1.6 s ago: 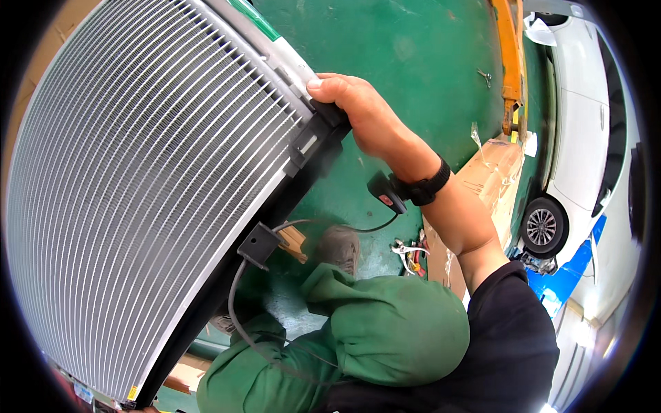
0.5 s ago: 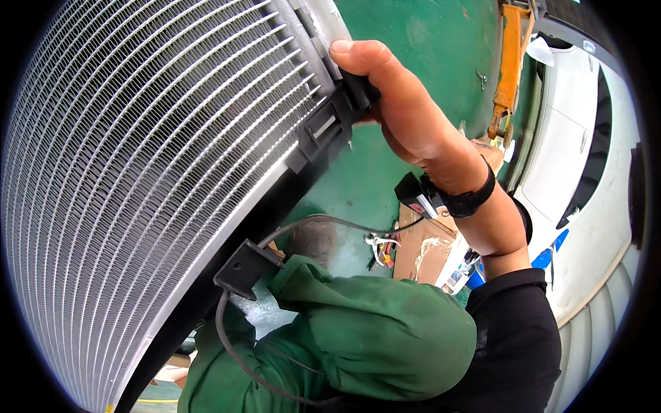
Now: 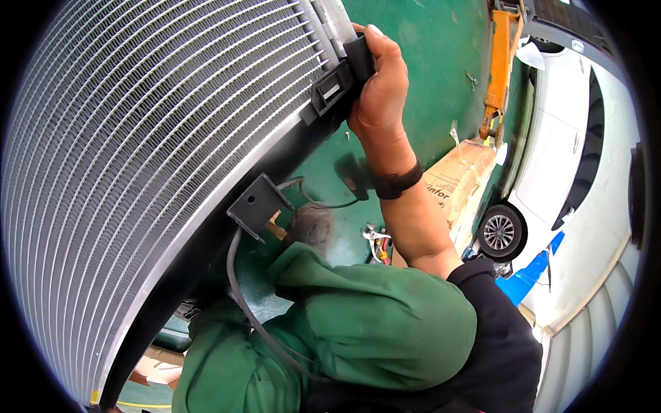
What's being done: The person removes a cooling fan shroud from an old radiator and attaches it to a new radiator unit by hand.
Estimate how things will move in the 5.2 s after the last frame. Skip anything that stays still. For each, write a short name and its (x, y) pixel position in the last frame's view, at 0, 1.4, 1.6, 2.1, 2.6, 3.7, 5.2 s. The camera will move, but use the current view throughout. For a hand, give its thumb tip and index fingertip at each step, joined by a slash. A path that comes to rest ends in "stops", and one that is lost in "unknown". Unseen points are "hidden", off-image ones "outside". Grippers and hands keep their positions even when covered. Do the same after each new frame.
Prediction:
silver finned radiator with black fan shroud: (145, 139) (51, 279) (46, 316) hidden hidden (49, 271) hidden
right hand: (377, 31)/(338, 26) outside unknown

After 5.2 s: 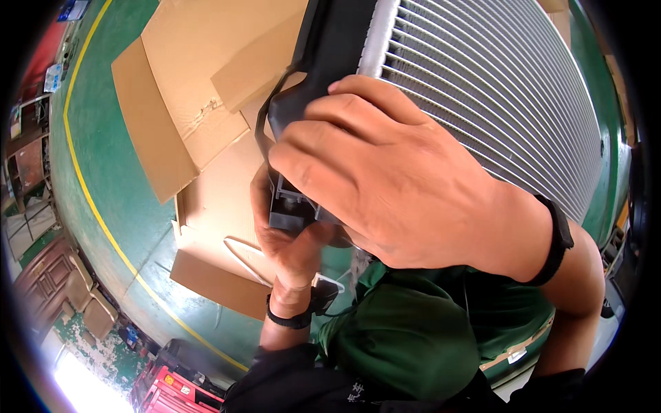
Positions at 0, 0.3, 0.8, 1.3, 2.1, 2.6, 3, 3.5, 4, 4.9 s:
silver finned radiator with black fan shroud: (480, 103) (468, 95) (459, 93) (452, 87) (451, 93) (443, 88) (455, 84) (473, 87) (493, 90) (465, 117)
left hand: (330, 225)/(281, 159) (327, 221)/(275, 151) (319, 211)/(282, 138) (243, 185)/(280, 155) (252, 172)/(267, 162) (245, 174)/(267, 158) (327, 243)/(289, 200) (315, 237)/(297, 207) (293, 115)/(320, 113) (248, 126)/(316, 92)
right hand: (337, 201)/(299, 152) (343, 213)/(306, 165) (349, 210)/(312, 167) (349, 207)/(290, 178) (348, 204)/(314, 185) (366, 214)/(313, 181) (390, 248)/(308, 181) (383, 264)/(300, 168) (373, 256)/(318, 163) (336, 216)/(311, 189)

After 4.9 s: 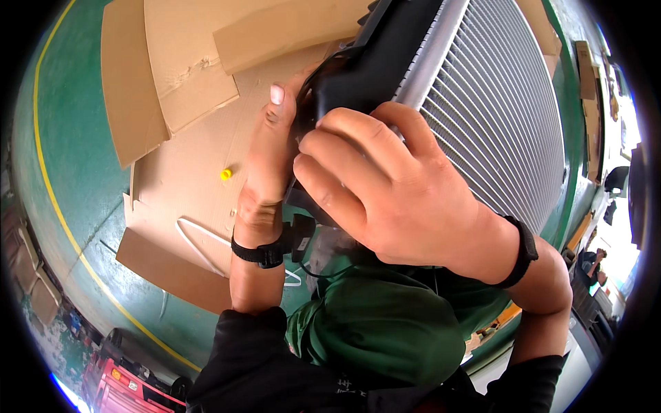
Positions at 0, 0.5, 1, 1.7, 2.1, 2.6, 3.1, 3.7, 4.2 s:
silver finned radiator with black fan shroud: (485, 119) (471, 106) (486, 101) (505, 116) (467, 140) (503, 172) (507, 183) (436, 137) (396, 131)
left hand: (270, 79)/(336, 68) (259, 84)/(326, 64) (331, 207)/(310, 133) (316, 202)/(283, 155) (284, 172)/(254, 109) (246, 125)/(195, 88) (288, 149)/(227, 94) (257, 177)/(266, 124) (288, 130)/(283, 96)
right hand: (343, 194)/(325, 161) (351, 203)/(323, 161) (371, 193)/(333, 141) (415, 202)/(413, 117) (564, 222)/(565, 216) (512, 254)/(518, 240) (517, 251)/(521, 241) (523, 252)/(521, 243) (534, 240)/(525, 236)

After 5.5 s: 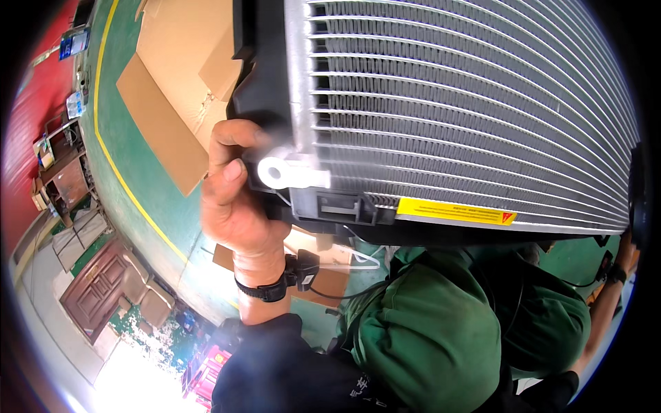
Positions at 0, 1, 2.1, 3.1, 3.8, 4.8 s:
silver finned radiator with black fan shroud: (460, 108) (455, 114) (485, 101) (517, 44) (499, 40) (485, 94)
left hand: (222, 167)/(252, 134) (226, 169)/(245, 135) (195, 174)/(282, 131) (241, 162)/(290, 108) (224, 162)/(272, 89) (214, 165)/(280, 117)

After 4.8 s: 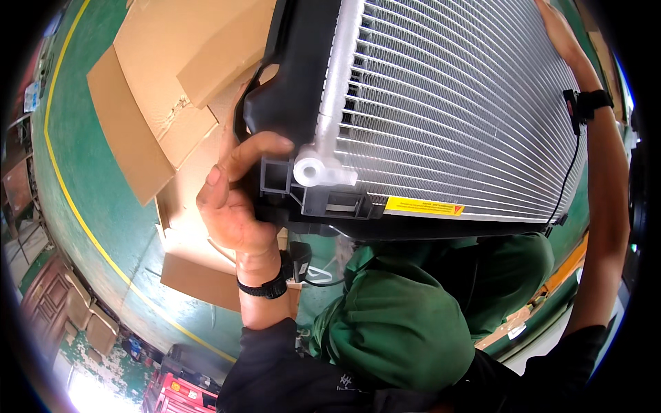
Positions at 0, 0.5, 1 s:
left hand: (206, 168)/(267, 128) (206, 170)/(279, 129) (216, 176)/(289, 130)

